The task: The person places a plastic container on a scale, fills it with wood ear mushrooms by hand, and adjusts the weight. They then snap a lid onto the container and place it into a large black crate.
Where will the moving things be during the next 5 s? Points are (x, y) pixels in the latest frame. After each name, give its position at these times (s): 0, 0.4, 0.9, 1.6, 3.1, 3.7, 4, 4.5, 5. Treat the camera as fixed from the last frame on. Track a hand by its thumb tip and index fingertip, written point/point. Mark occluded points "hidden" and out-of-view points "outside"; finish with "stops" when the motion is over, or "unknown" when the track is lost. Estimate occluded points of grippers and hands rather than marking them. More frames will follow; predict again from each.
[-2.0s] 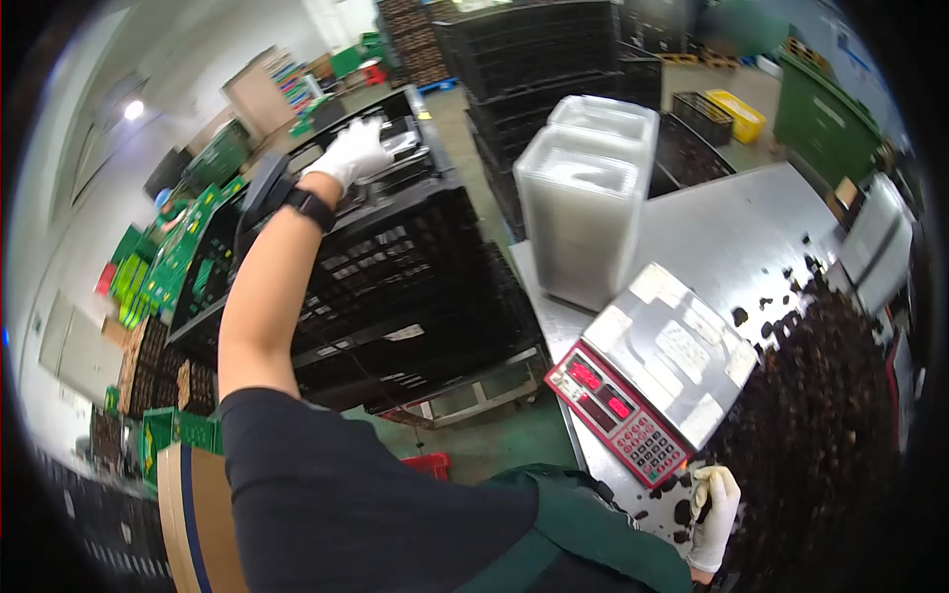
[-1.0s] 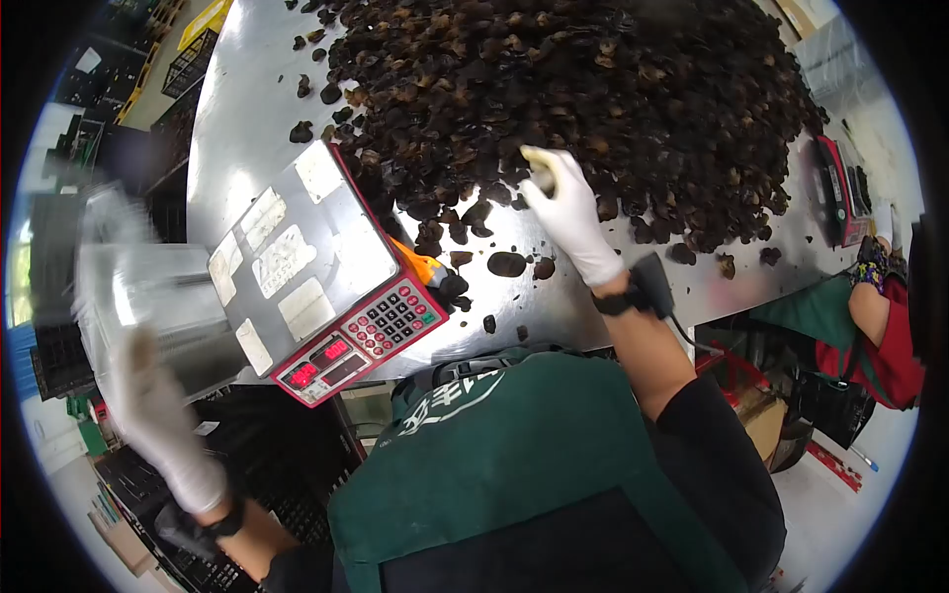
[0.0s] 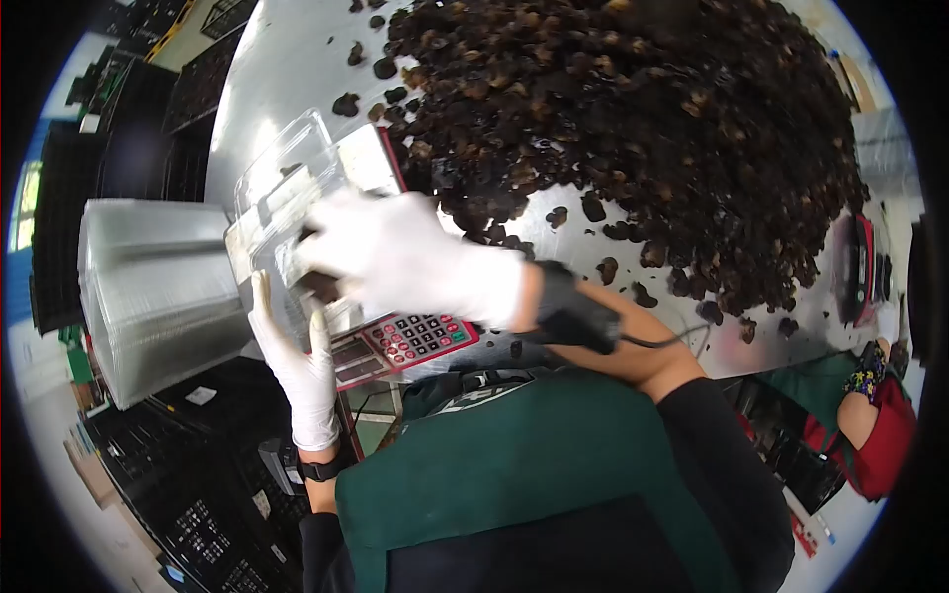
clear plastic clamshell container: (301, 215) (314, 223) (314, 221) (332, 221) (337, 218) (321, 236) (307, 218) (323, 193) (326, 214)
handful of wood ear mushrooms: (319, 274) (338, 253) (338, 253) (338, 253) (338, 253) (338, 253) hidden hidden hidden
handful of wood ear mushrooms: hidden hidden hidden hidden (653, 202) (456, 174) (322, 249) (335, 216) (341, 244)
left hand: (319, 309)/(261, 277) (345, 310)/(278, 272) (347, 309)/(294, 267) (345, 307)/(308, 266) (345, 311)/(314, 263) (320, 316)/(269, 273) (325, 308)/(253, 261) (310, 300)/(279, 242) (311, 304)/(284, 245)
right hand: (334, 278)/(315, 259) (413, 171)/(415, 169) (526, 159)/(521, 141) (647, 269)/(606, 270) (667, 187)/(659, 189) (414, 110)/(379, 144) (308, 290)/(270, 247) (312, 264)/(281, 237) (489, 220)/(480, 194)

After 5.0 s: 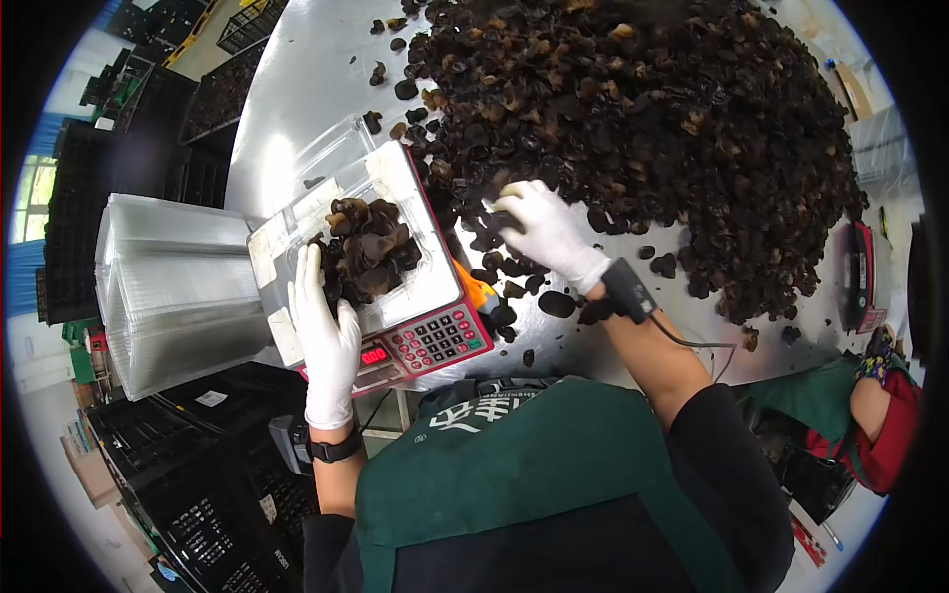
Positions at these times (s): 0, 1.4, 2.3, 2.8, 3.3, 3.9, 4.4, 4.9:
left hand: (336, 306)/(314, 247) (341, 304)/(300, 262) (262, 359)/(222, 335) (283, 331)/(251, 305) (271, 322)/(242, 293) (229, 280)/(204, 247) (246, 246)/(229, 215) (275, 191)/(255, 185)
right hand: (504, 233)/(496, 210) (544, 242)/(541, 195) (563, 206)/(562, 197) (357, 207)/(356, 196) (315, 192)/(317, 194) (342, 256)/(331, 233) (472, 185)/(451, 183) (517, 226)/(539, 266)

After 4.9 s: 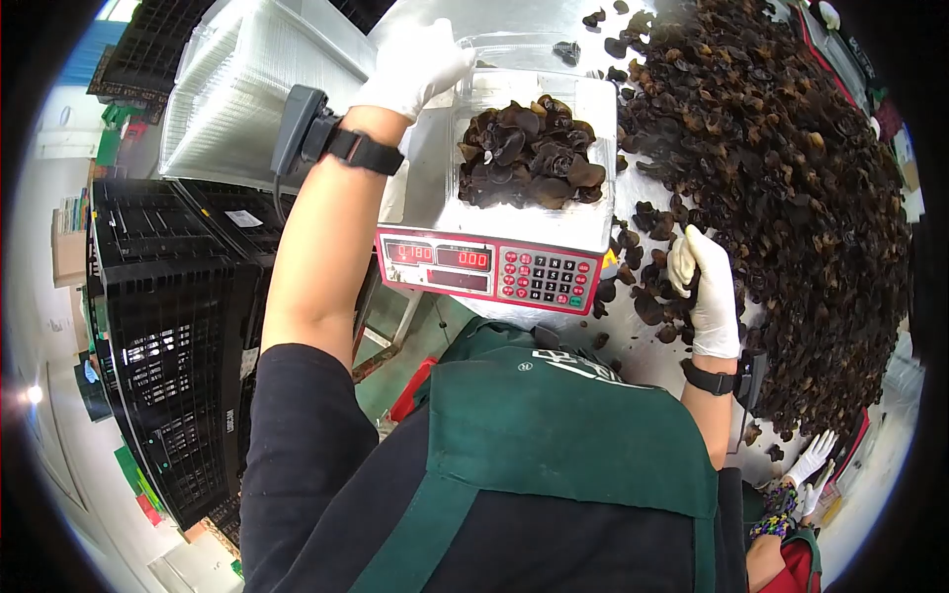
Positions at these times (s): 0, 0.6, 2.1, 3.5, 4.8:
clear plastic clamshell container: (531, 133) (536, 134) (527, 151) (429, 300) hidden
left hand: (471, 48)/(444, 32) (486, 128)/(489, 115) (421, 161)/(450, 128) (291, 396)/(287, 291) (218, 129)/(226, 101)
right hand: (692, 228)/(689, 271) (656, 240)/(627, 250) (643, 218)/(640, 223) (532, 351)/(536, 360) (659, 335)/(636, 337)

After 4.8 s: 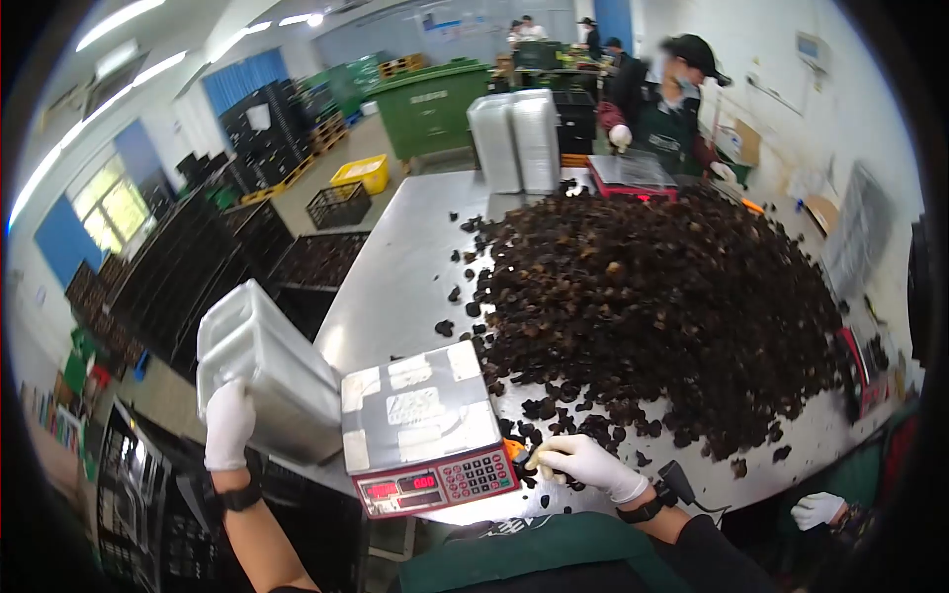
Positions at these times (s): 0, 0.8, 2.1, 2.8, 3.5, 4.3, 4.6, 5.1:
clear plastic clamshell container: hidden (373, 354) (414, 392) (431, 392) (437, 392) (447, 391) stops
handful of wood ear mushrooms: hidden hidden (569, 395) (445, 398) (452, 410) stops
left hand: (246, 399)/(247, 383) (404, 426)/(411, 416) (382, 430)/(373, 403) (419, 435)/(390, 397) (416, 425)/(410, 416) (428, 418)/(431, 402) (425, 428)/(429, 410) (426, 430)/(432, 411)
right hand: (539, 456)/(531, 467) (593, 467)/(583, 464) (565, 374)/(561, 373) (419, 384)/(416, 392) (431, 384)/(425, 394) (578, 367)/(575, 351) (597, 372)/(598, 356) (576, 372)/(574, 357)

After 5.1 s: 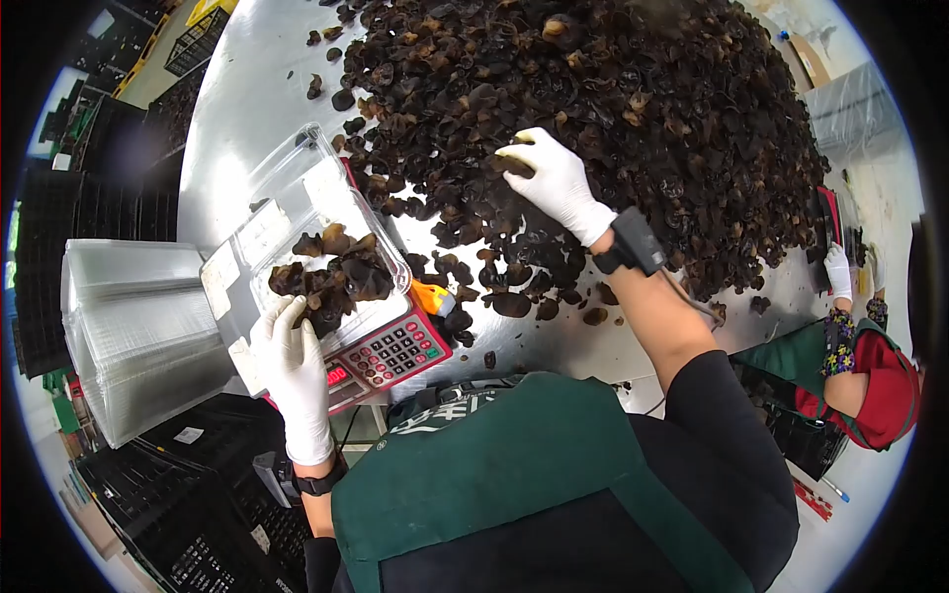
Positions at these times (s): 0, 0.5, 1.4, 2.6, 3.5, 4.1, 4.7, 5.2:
clear plastic clamshell container: (319, 245) (314, 254) (288, 272) (293, 272) (294, 281) (295, 261) (296, 253) (312, 255)
handful of wood ear mushrooms: (507, 172) (505, 162) (305, 280) stops
left hand: (304, 328)/(300, 301) (306, 335)/(300, 311) (284, 338)/(228, 304) (207, 291)/(189, 268) (312, 319)/(303, 305) (345, 317)/(335, 309) (341, 309)/(334, 307) (234, 250)/(207, 235)
right hand: (509, 174)/(504, 152) (497, 122)/(448, 133) (289, 214)/(291, 198) (359, 152)/(351, 165) (404, 292)/(395, 280) (351, 312)/(367, 297) (353, 289)/(363, 282) (422, 259)/(416, 264)

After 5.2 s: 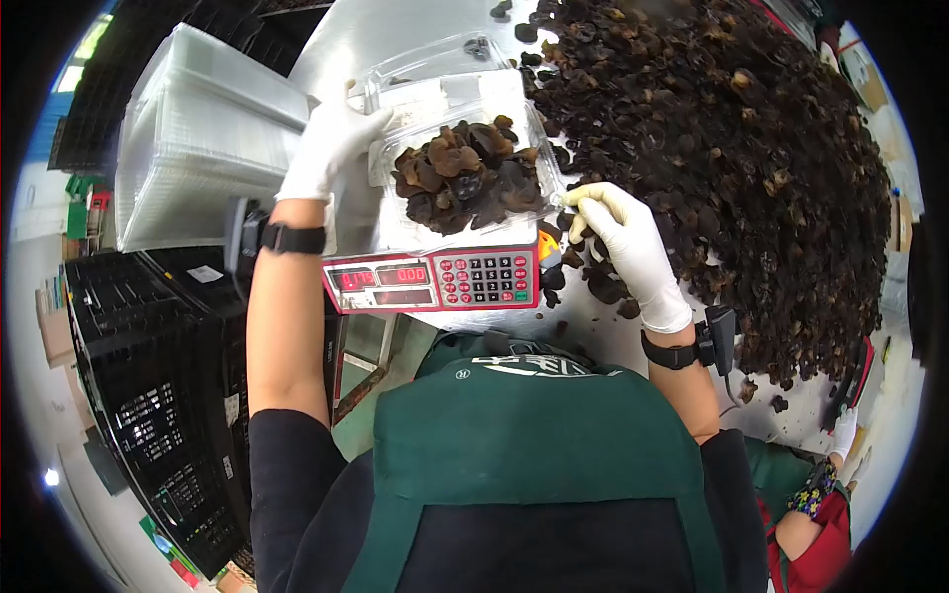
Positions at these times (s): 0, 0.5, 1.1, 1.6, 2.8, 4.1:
clear plastic clamshell container: (457, 148) (464, 171) (466, 166) (471, 172) (474, 221) hidden
left hand: (372, 106)/(344, 80) (361, 246)/(390, 193) (413, 233)/(380, 173) (260, 216)/(239, 177) (407, 292)/(388, 229) (75, 336)/(41, 283)
right hand: (582, 204)/(569, 206) (570, 178)/(556, 196) (554, 188)/(545, 214) (616, 247)/(596, 269) (528, 297)/(536, 318) (533, 313)/(521, 314)

